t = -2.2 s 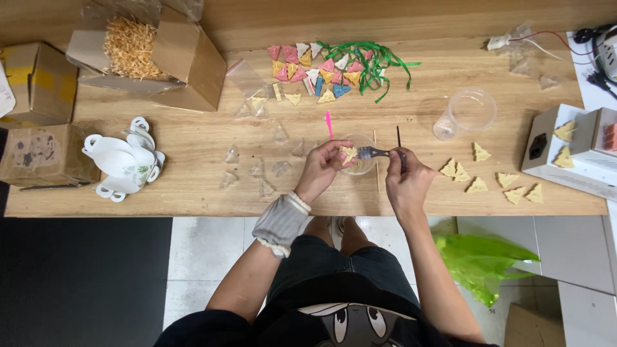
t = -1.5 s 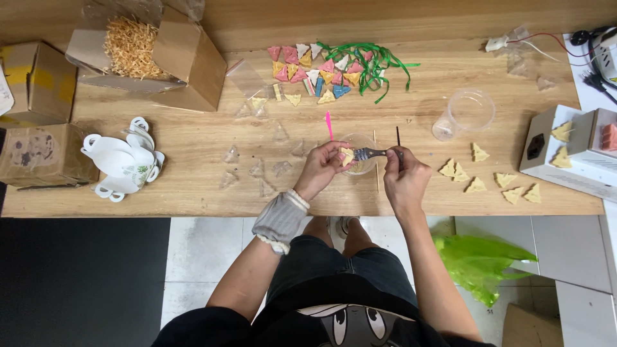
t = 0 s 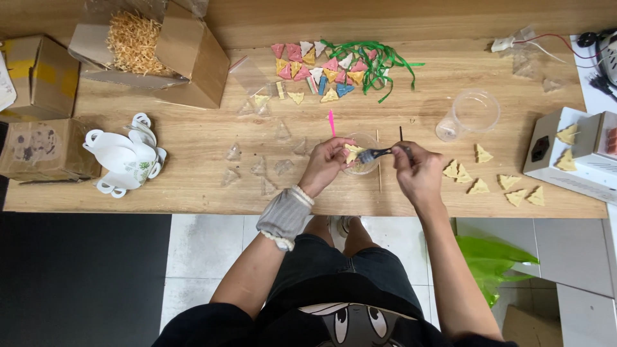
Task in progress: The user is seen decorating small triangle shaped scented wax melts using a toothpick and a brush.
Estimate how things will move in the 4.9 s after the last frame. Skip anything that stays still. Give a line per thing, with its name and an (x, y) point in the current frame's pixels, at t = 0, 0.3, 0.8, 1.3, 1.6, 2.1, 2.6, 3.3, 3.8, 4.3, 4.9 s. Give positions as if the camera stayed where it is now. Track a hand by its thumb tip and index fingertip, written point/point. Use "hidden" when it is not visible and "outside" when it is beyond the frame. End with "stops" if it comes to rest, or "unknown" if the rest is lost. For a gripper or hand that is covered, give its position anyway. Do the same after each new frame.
small brush with striped handle: hidden hidden hidden hidden hidden hidden hidden hidden (413, 157) (433, 185) (449, 175)
thin black paintbrush: (401, 135) (401, 135) (401, 135) (401, 135) (401, 135) (401, 135) (401, 135) (401, 135) (401, 135) (401, 135) (418, 132)
left hand: (348, 150)/(356, 145) (346, 152)/(355, 145) (345, 154)/(353, 148) (343, 152)/(350, 147) (341, 152)/(349, 147) (347, 163)/(356, 150) (347, 162)/(355, 149) (347, 151)/(350, 138) (345, 157)/(350, 140) (345, 157)/(348, 137) (351, 169)/(358, 152)
right hand: (398, 146)/(397, 146) (397, 148)/(396, 147) (399, 143)/(397, 146) (399, 149)/(395, 152) (398, 148)/(396, 149) (398, 143)/(396, 144) (395, 147)/(393, 148) (387, 156)/(385, 156) (405, 159)/(401, 167) (436, 186)/(435, 192) (406, 160)/(412, 159)

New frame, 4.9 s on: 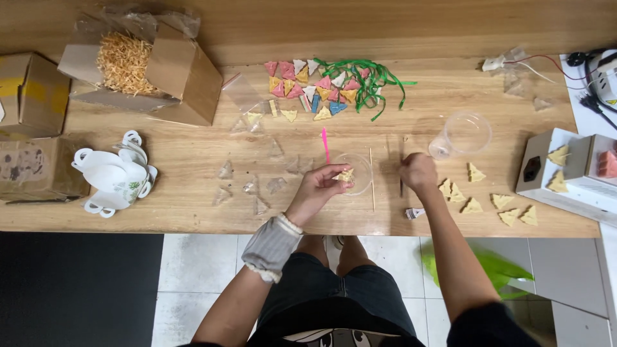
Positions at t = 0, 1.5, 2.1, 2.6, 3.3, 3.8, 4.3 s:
pale yellow tree-shaped wax melt: (344, 175) (340, 169) hidden hidden (350, 167) (348, 169) (349, 163)
left hand: (343, 184)/(350, 166) (339, 176)/(349, 154) (345, 177)/(352, 153) (345, 176)/(354, 151) (344, 167)/(352, 157) (342, 170)/(351, 158) (341, 162)/(341, 156)
right hand: (399, 172)/(405, 171) (389, 166)/(388, 167) (386, 164)/(385, 167) (386, 167)/(384, 169) (398, 163)/(396, 165) (394, 162)/(392, 166) (396, 169)/(396, 170)

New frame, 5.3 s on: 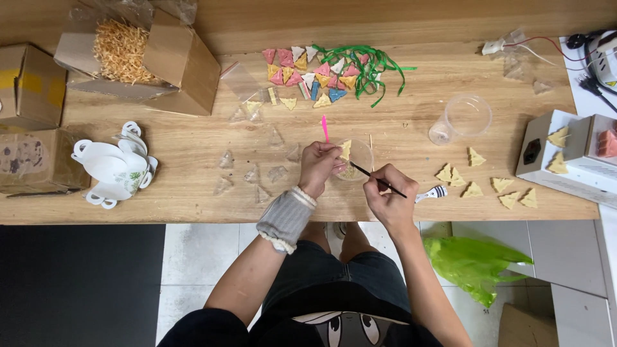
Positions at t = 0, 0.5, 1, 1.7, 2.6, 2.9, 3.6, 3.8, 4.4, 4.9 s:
pale yellow tree-shaped wax melt: (345, 149) (343, 145) (346, 148) (345, 151) (354, 155) (348, 152) (344, 146) (344, 145) (343, 137) (389, 178)
thin black paintbrush: (379, 180) (375, 180) (397, 169) (396, 165) (391, 165) (394, 164) (392, 166) (384, 162) (391, 164) (430, 173)
left hand: (340, 148)/(336, 148) (338, 145)/(335, 145) (340, 149)/(337, 141) (343, 156)/(341, 133) (345, 164)/(349, 136) (339, 151)/(344, 141) (333, 147)/(335, 137) (336, 146)/(336, 136) (333, 142)/(334, 127) (380, 177)/(383, 157)
right hand: (372, 176)/(372, 177) (368, 176)/(369, 178) (390, 164)/(390, 167) (391, 162)/(391, 164) (386, 165)/(383, 166) (393, 163)/(393, 163) (382, 165)/(381, 167) (379, 165)/(378, 166) (384, 166)/(383, 166) (410, 183)/(415, 164)

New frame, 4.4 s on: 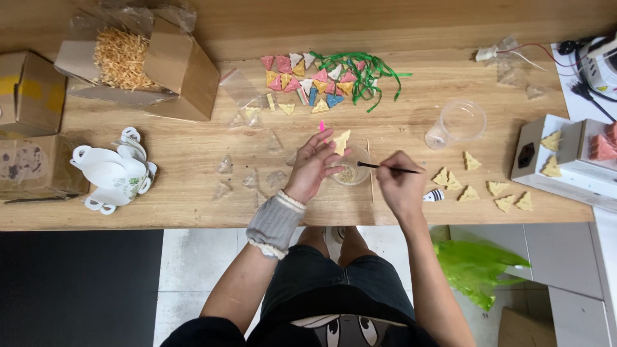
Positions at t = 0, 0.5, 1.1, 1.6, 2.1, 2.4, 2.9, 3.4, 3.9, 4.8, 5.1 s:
pale yellow tree-shaped wax melt: (341, 142) (388, 181) (476, 219) (463, 210) stops
thin black paintbrush: (389, 168) (427, 175) (508, 223) (436, 206) (407, 168) (391, 150) stops
long wooden skewer: (370, 171) (370, 171) (370, 171) (370, 171) (370, 171) (370, 171) (377, 174) (398, 139) (385, 162) (385, 338) (237, 225)
yellow wax melt in clear case: (271, 101) (271, 101) (271, 101) (271, 101) (271, 101) (268, 117) (262, 151) (312, 174) (313, 205) (318, 279) (289, 256)
left hand: (332, 147)/(332, 133) (378, 181)/(381, 162) (339, 191)/(346, 186) (233, 184)/(240, 182) (276, 121)/(274, 99) (278, 111)/(281, 96) (268, 162)/(264, 136) (297, 181)/(309, 146) (343, 201)/(348, 189) (370, 279)/(372, 256) (341, 246)/(340, 232)
right hand: (381, 170)/(380, 170) (407, 187)/(412, 167) (463, 222)/(482, 218) (431, 206)/(432, 205) (405, 196)/(414, 170) (397, 192)/(404, 196) (379, 198)/(392, 198) (401, 190)/(401, 161) (367, 224)/(358, 202) (381, 253)/(381, 250) (361, 243)/(365, 225)

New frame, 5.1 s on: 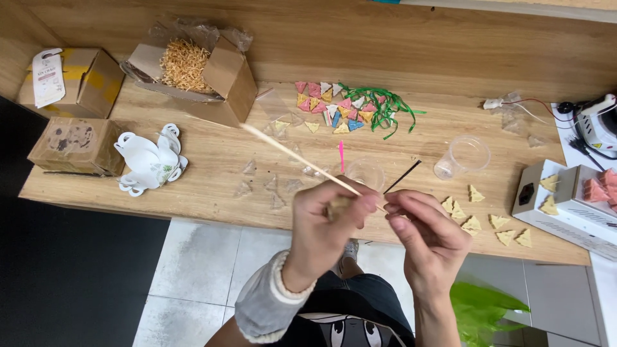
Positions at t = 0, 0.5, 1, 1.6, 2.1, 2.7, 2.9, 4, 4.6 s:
long wooden skewer: (313, 167) (329, 178) (330, 177) (330, 177) (379, 157) (493, 216) (486, 215) (440, 244) (443, 243)
yellow wax melt in clear case: (339, 208) (355, 221) (352, 222) (354, 223) (366, 205) (377, 188) (382, 192) (370, 194) (370, 194)
left hand: (380, 207)/(379, 198) (357, 189)/(366, 198) (355, 188)/(363, 196) (360, 193)/(369, 200) (391, 199)/(380, 204) (376, 208)/(383, 178) (373, 202)/(385, 179) (363, 174)/(381, 186) (365, 175)/(381, 187)
right hand: (389, 221)/(395, 203) (393, 227)/(401, 215) (390, 230)/(399, 217) (397, 223)/(404, 211) (386, 211)/(390, 208) (417, 197)/(416, 190) (419, 196)/(417, 189) (394, 206)/(394, 205) (394, 206)/(393, 207)

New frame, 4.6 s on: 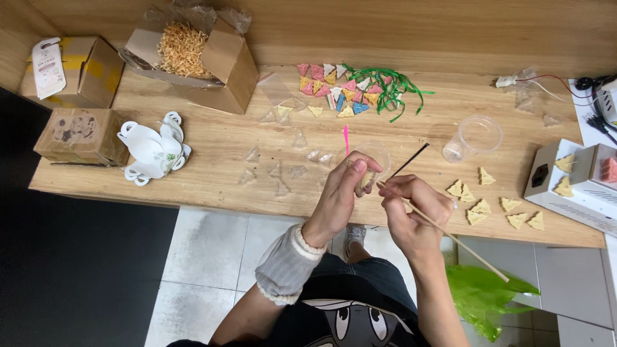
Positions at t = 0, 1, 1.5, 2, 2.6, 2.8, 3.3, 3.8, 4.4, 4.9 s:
long wooden skewer: (443, 230) (444, 228) (448, 228) (454, 226) (456, 225) (456, 227) (449, 234) (459, 223) (470, 201) (505, 186)
yellow wax melt in clear case: (366, 180) (367, 179) (370, 180) (370, 179) (371, 178) (370, 178) (370, 177) (369, 177) (376, 171) (380, 171)
left hand: (360, 160)/(378, 172) (357, 157)/(379, 168) (358, 159)/(381, 167) (361, 160)/(383, 167) (364, 162)/(383, 167) (362, 159)/(382, 166) (360, 162)/(381, 166) (358, 164)/(379, 164) (364, 169)/(385, 154) (387, 199)/(387, 148)
right hand: (392, 192)/(391, 193) (392, 188)/(393, 191) (396, 186)/(396, 189) (401, 184)/(402, 189) (399, 184)/(402, 190) (398, 187)/(400, 192) (395, 186)/(398, 192) (395, 187)/(397, 192) (412, 175)/(417, 178) (432, 167)/(428, 170)

